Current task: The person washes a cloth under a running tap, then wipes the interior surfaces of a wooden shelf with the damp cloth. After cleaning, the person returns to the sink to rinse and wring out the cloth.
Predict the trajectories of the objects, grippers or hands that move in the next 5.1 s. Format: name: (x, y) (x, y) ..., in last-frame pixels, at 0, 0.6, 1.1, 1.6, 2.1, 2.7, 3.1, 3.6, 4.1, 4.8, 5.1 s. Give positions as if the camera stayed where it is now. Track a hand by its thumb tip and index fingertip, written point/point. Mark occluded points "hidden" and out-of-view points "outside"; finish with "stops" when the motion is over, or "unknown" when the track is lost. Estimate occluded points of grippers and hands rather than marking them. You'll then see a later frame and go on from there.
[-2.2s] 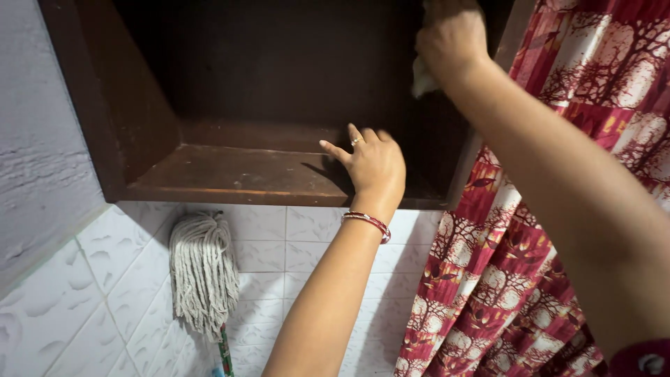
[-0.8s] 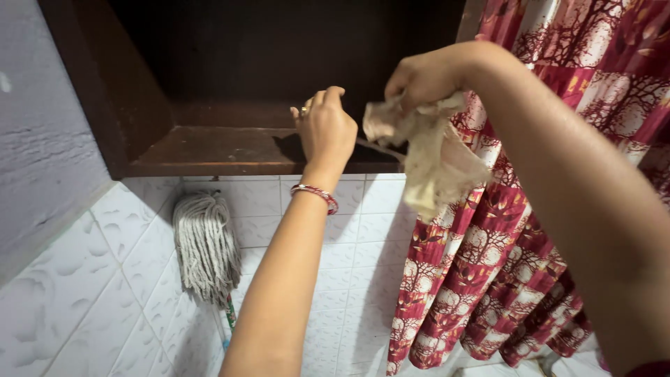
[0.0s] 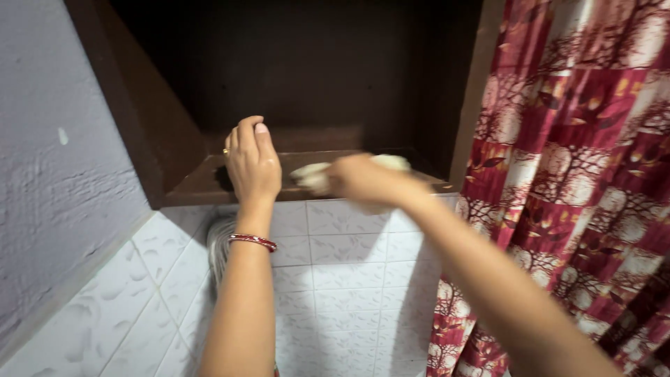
beige cleaning cloth: (340, 174) (324, 145) (394, 50) (387, 49) (331, 71) (293, 96) (244, 101) (283, 45) (126, 31) (63, 27) (80, 130)
left hand: (259, 124)/(261, 118) (235, 127)/(244, 118) (366, 104)/(359, 67) (354, 147)/(348, 109) (306, 150)/(278, 115) (256, 137)/(230, 104) (245, 142)/(212, 114) (217, 136)/(203, 113) (141, 140)/(112, 109) (99, 137)/(39, 109) (111, 153)/(52, 130)
right hand: (341, 184)/(341, 187) (273, 164)/(260, 162) (399, 84)/(386, 73) (405, 58)/(394, 43) (354, 71)/(345, 64) (306, 88)/(297, 83) (253, 124)/(246, 121) (303, 54)/(288, 37) (148, 41)/(142, 18) (63, 44)/(54, 14) (100, 113)/(91, 105)

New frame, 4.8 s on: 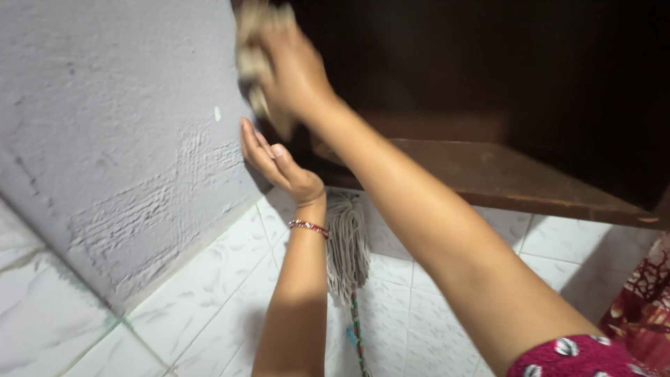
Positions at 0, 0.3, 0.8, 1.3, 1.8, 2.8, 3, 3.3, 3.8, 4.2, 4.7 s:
beige cleaning cloth: (258, 58) (264, 135) (272, 115) (288, 47) (303, 41) (317, 30) (309, 80) (304, 27) outside (301, 6) outside
left hand: (273, 147)/(242, 124) (280, 160)/(248, 140) (280, 167)/(247, 143) (291, 150)/(258, 116) (291, 140)/(270, 106) (292, 155)/(261, 114) (283, 144)/(249, 103) (314, 148)/(287, 111) (361, 155)/(341, 115) (360, 155)/(338, 119) (342, 136)/(316, 96)
right hand: (257, 71)/(253, 48) (276, 121)/(271, 115) (276, 156)/(271, 149) (271, 84)/(281, 50) (298, 55)/(288, 35) (312, 44)/(310, 21) (306, 83)/(310, 67) (318, 11)/(305, 4) outside outside outside

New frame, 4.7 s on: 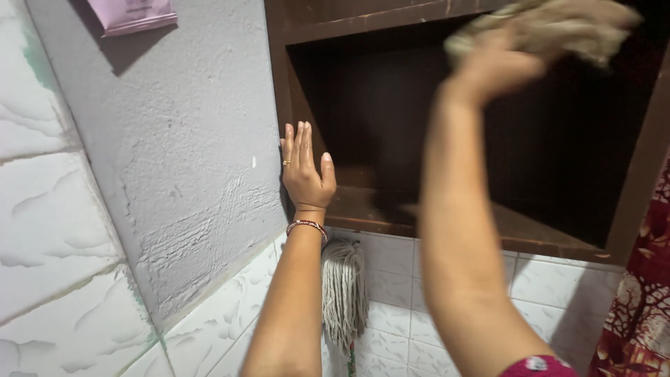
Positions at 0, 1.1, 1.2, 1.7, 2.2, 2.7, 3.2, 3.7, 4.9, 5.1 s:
beige cleaning cloth: (550, 29) (371, 45) (405, 37) outside (513, 4) outside (356, 32) (381, 30) (441, 167) (448, 171)
left hand: (325, 154)/(308, 124) (369, 60)/(364, 68) (392, 57)/(388, 65) (542, 26)/(555, 19) (476, 18)/(483, 3) (561, 57)/(572, 21) (314, 76)/(317, 64) (381, 68)/(369, 36) (419, 138)/(405, 141) (413, 146)/(400, 154)
right hand: (520, 17)/(525, 19) (375, 35)/(377, 33) (399, 34)/(405, 25) outside (503, 5)/(519, 5) (614, 13)/outside (329, 60)/(343, 54) (367, 57)/(372, 57) (454, 166)/(453, 137) (430, 174)/(423, 167)

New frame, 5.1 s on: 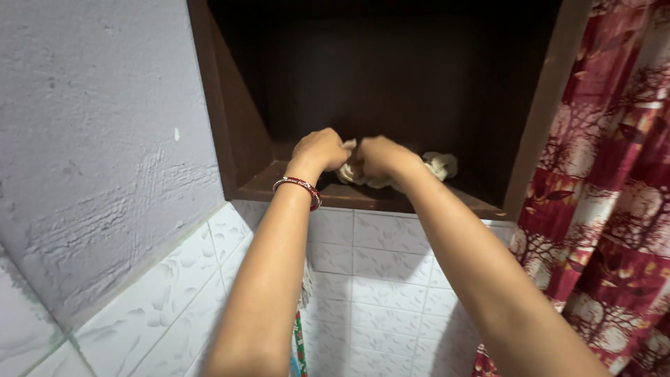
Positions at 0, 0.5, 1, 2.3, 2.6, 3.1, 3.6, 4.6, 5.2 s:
beige cleaning cloth: (389, 170) (401, 109) (415, 109) (469, 105) (467, 92) (448, 177) (291, 167) (236, 185) (293, 182)
left hand: (353, 144)/(339, 153) (360, 132)/(352, 105) (392, 150)/(383, 109) (433, 131)/(440, 119) (418, 148)/(434, 129) (408, 164)/(413, 161) (253, 139)/(264, 126) (188, 143)/(199, 126) (268, 157)/(275, 146)
right hand: (371, 173)/(364, 165) (405, 99)/(405, 81) (410, 77)/(420, 61) (461, 77)/(467, 50) (455, 121)/(461, 97) (437, 175)/(442, 181) (305, 176)/(295, 178) (230, 163)/(235, 173) (291, 200)/(298, 200)

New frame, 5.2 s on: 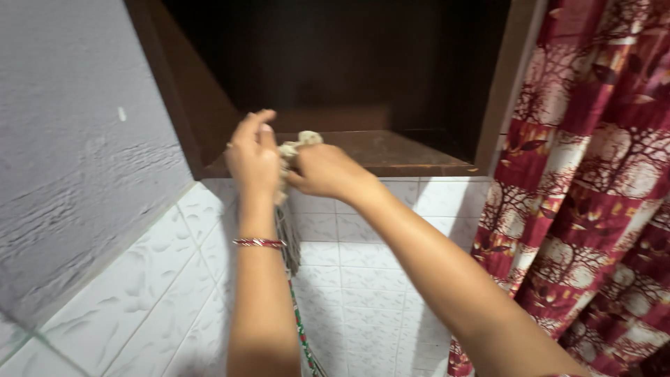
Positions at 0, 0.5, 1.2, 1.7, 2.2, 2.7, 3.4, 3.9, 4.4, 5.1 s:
beige cleaning cloth: (293, 153) (450, 133) (416, 117) (428, 216) (405, 248) (501, 343) hidden hidden hidden hidden
left hand: (266, 127)/(272, 113) (432, 142)/(436, 111) (408, 111)/(399, 93) (353, 155)/(360, 137) (311, 217)/(353, 208) (432, 296)/(465, 289) unknown
right hand: (293, 175)/(300, 173) (456, 129)/(465, 142) (421, 124)/(430, 126) (449, 188)/(439, 204) (438, 233)/(402, 220) (555, 334)/(498, 306) unknown

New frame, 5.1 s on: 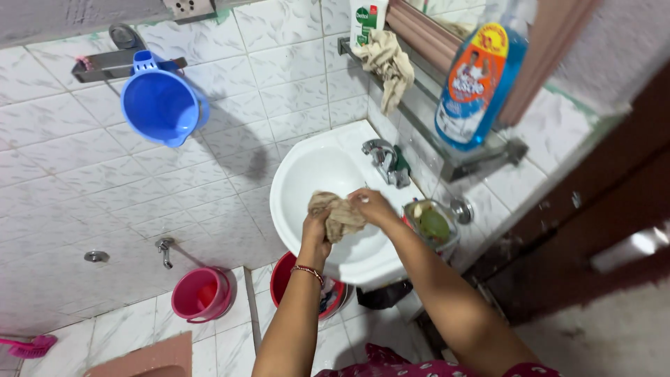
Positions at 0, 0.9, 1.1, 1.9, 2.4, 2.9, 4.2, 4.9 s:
beige cleaning cloth: (338, 215) (350, 189) (344, 187) (367, 184) (346, 180) (341, 188) (355, 180) (347, 192)
left hand: (325, 205)/(329, 199) (342, 168)/(346, 172) (332, 167)/(342, 168) (364, 168)/(367, 170) (347, 177)/(351, 176) (338, 181)/(344, 189) (349, 165)/(355, 165) (340, 194)/(330, 176)
right hand: (356, 199)/(359, 194) (359, 185)/(360, 183) (350, 179)/(344, 180) (369, 184)/(369, 183) (352, 164)/(347, 165) (340, 168)/(337, 164) (364, 178)/(367, 178) (356, 173)/(354, 172)

